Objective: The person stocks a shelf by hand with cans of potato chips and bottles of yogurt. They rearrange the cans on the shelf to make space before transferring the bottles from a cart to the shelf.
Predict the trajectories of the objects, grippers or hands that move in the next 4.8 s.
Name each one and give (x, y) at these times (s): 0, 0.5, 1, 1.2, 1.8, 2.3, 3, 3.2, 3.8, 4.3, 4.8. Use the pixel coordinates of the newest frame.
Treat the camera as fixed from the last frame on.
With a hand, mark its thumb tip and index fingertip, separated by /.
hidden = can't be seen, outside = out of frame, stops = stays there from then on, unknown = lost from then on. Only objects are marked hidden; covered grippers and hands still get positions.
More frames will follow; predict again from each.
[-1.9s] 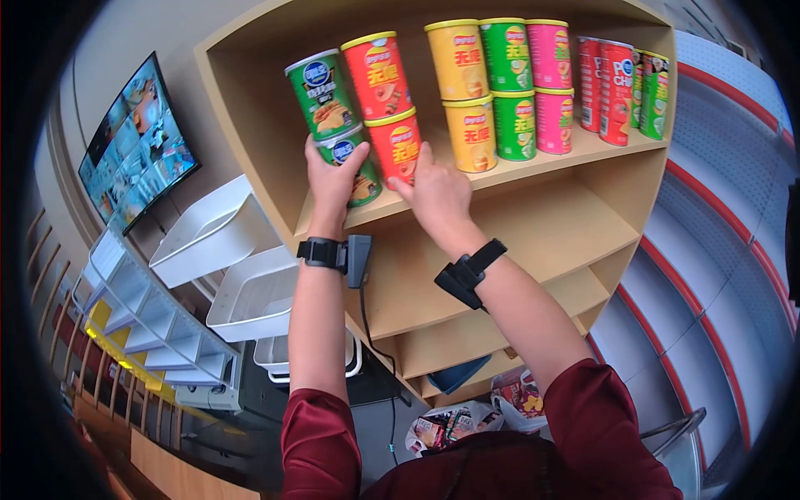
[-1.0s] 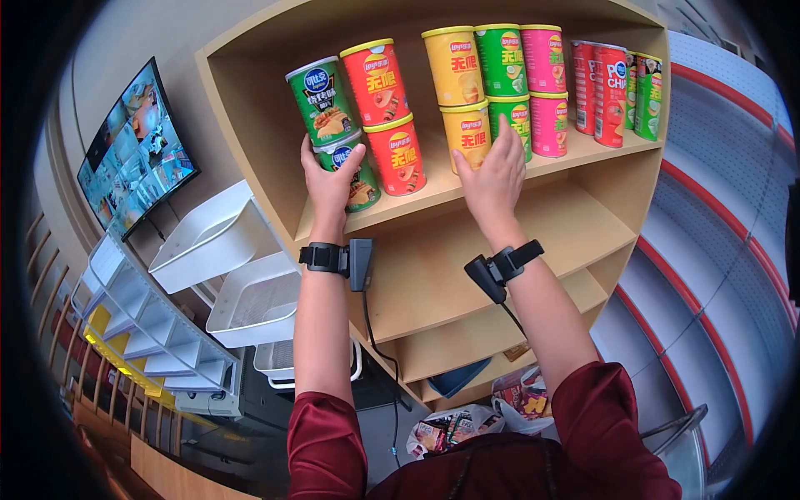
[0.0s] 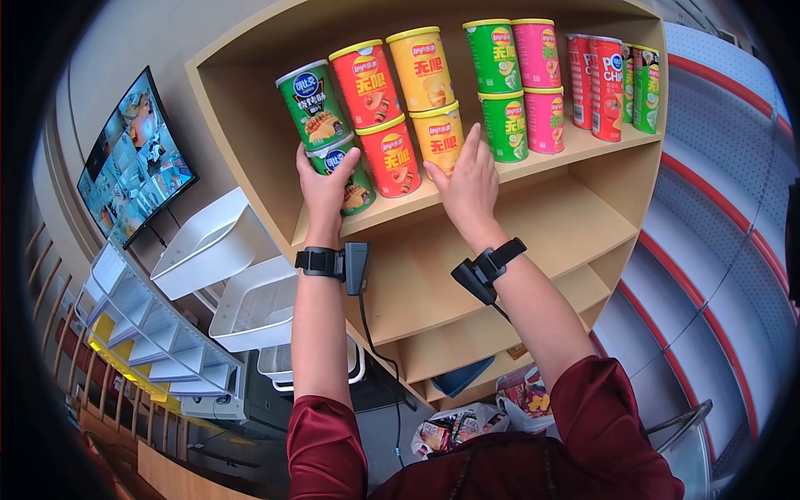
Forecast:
stack of two green Lay's cans: (501, 95) (501, 95) (501, 95) (501, 95) (500, 96) (486, 99) stops
left hand: (355, 151)/(308, 141) (360, 163)/(308, 147) (465, 193)/(469, 168) (465, 193)/(467, 171) stops
right hand: (429, 164)/(480, 124) (428, 107)/(472, 74) (418, 102)/(438, 82) (426, 104)/(449, 85) (497, 143)/(529, 104) (486, 148)/(518, 103) (485, 150)/(517, 102) (486, 150)/(518, 103) (515, 135)/(559, 101) (526, 134)/(567, 103) (520, 137)/(565, 103)

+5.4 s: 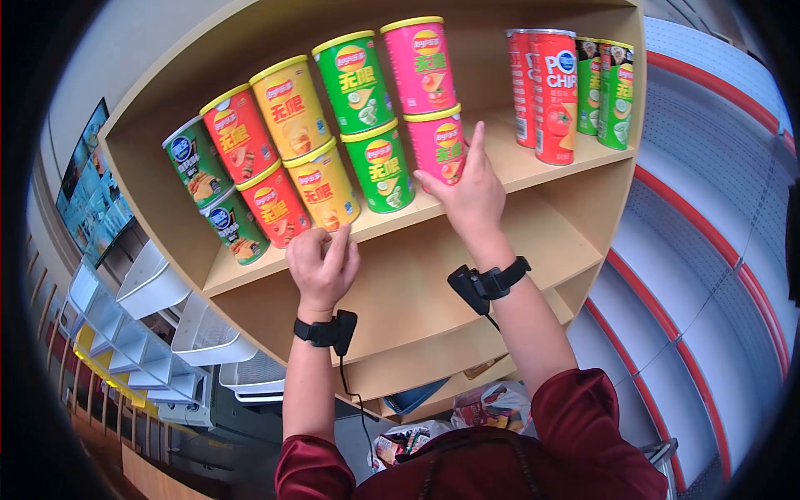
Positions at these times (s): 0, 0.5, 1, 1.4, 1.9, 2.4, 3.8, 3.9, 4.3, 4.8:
tall purple potato chip can: hidden hidden hidden hidden hidden hidden (520, 409) (537, 401) (630, 383) (588, 458)
tall purple potato chip can: hidden hidden hidden hidden hidden hidden (483, 410) (479, 409) (453, 400) (386, 433)
left hand: (349, 242)/(346, 226) (346, 244)/(345, 225) (344, 243)/(345, 222) (348, 325)/(343, 309) (352, 497)/(351, 486) (412, 479)/(413, 469) (477, 415)/(468, 399) (468, 414)/(459, 397) (401, 423)/(411, 403) (382, 487)/(407, 456)
right hand: (419, 174)/(485, 124) (529, 150)/(583, 131) (568, 219)/(600, 201) (552, 432)/(558, 415) outside outside (527, 414)/(539, 403) (551, 406)/(560, 399) (626, 435)/(622, 409) outside/(551, 462)

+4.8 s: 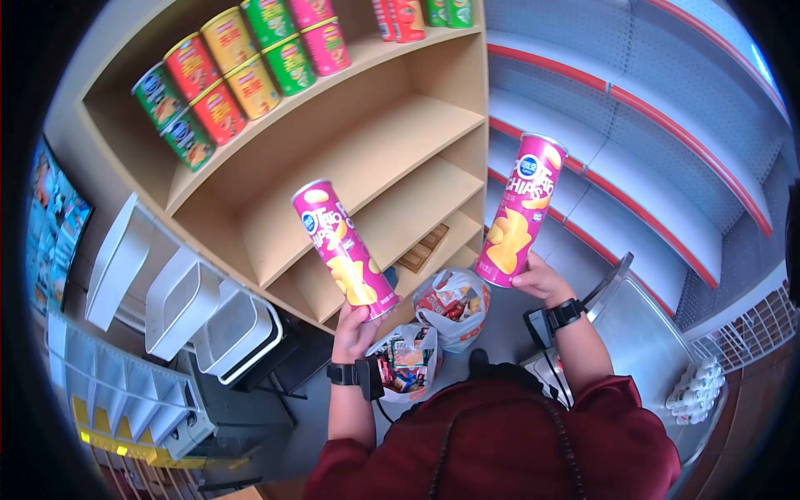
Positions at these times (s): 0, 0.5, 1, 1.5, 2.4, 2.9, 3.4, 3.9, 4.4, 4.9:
tall purple potato chip can: (521, 210) (488, 212) (534, 125) (509, 18) outside outside outside outside outside outside
tall purple potato chip can: (344, 250) (311, 259) (317, 247) (367, 154) (352, 189) (353, 187) (353, 184) (358, 180) (354, 57) (369, 8)
left hand: (361, 307)/(372, 278) (356, 320)/(340, 277) (362, 299)/(325, 265) (412, 202)/(370, 181) (407, 227)/(354, 221) (406, 225)/(356, 217) (405, 221)/(357, 212) (406, 218)/(359, 209) (407, 99)/(352, 82) (400, 34)/(354, 17)
right hand: (510, 279)/(497, 236) (490, 260)/(479, 227) (523, 165)/(520, 151) (492, 65)/(487, 50) (367, 35)/(374, 8) (365, 43)/(384, 8) (360, 44)/(377, 16) (362, 41)/(382, 14) (424, 25)/(441, 6) (415, 42)/(430, 16)

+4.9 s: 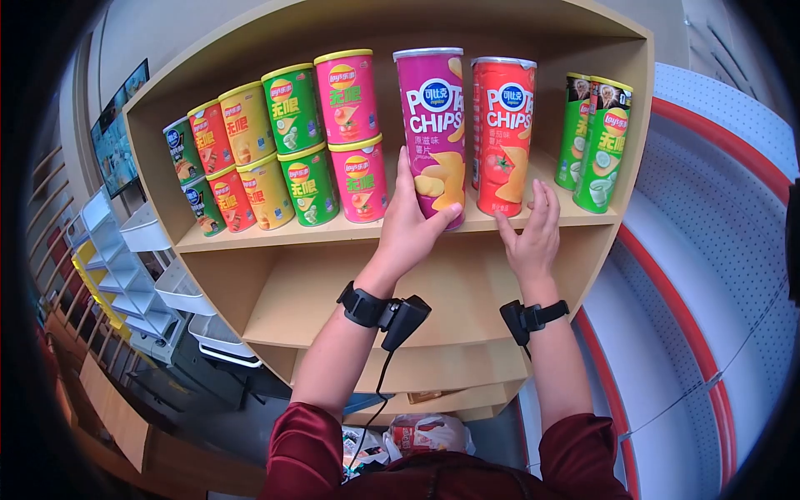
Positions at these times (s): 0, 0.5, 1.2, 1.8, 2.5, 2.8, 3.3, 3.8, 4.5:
left hand: (459, 207)/(405, 147) (455, 203)/(409, 155) (453, 199)/(403, 154) (453, 199)/(398, 154) (442, 208)/(388, 161) (375, 197)/(325, 169) unknown
right hand: (497, 214)/(536, 181) (489, 200)/(534, 172) stops

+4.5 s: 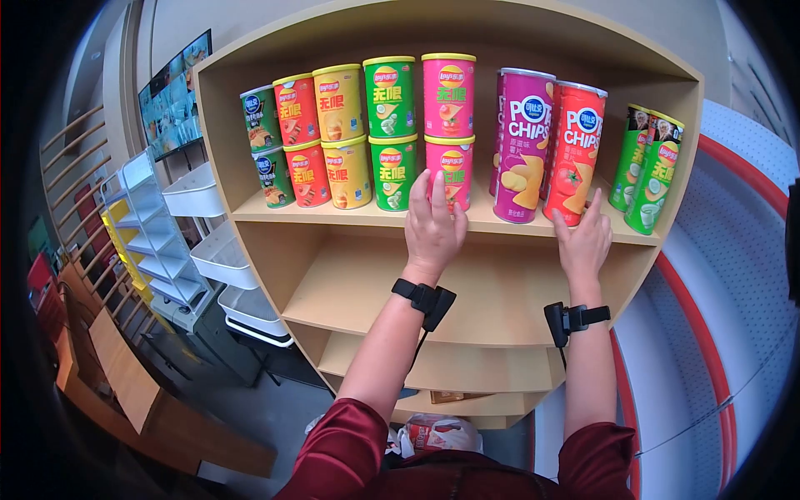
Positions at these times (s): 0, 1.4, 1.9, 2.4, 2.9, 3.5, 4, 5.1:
left hand: (454, 203)/(436, 172) (451, 203)/(440, 177) (455, 204)/(441, 178) (531, 212)/(507, 159) (543, 183)/(487, 146) (539, 161)/(517, 147) (539, 173)/(499, 147) (359, 256)/(324, 229)

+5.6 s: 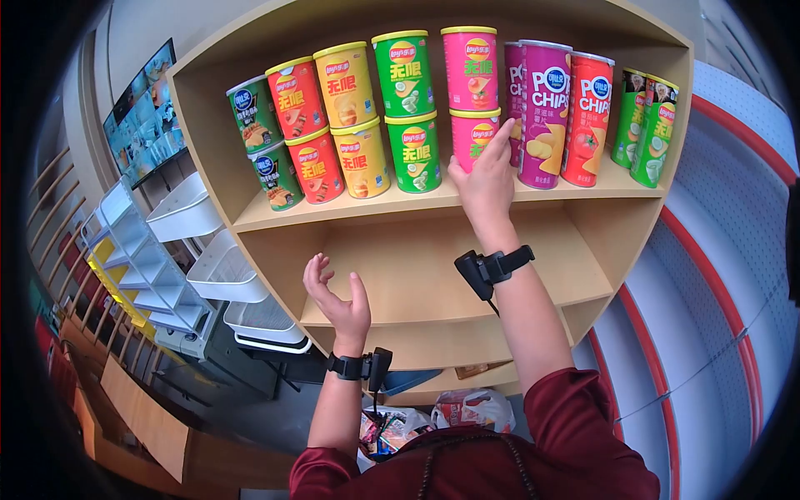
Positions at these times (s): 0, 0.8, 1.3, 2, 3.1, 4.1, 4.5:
left hand: (351, 276)/(316, 255) (282, 190)/(231, 175) (291, 187)/(232, 172) (321, 187)/(278, 162) (328, 185)/(276, 163) (275, 360)/(262, 353) (277, 349)/(268, 346)
right hand: (457, 159)/(515, 122) (401, 192)/(423, 152) (389, 209)/(407, 169) (343, 189)/(372, 148) (350, 192)/(370, 156) (541, 355)/(551, 345) (550, 348)/(552, 353)

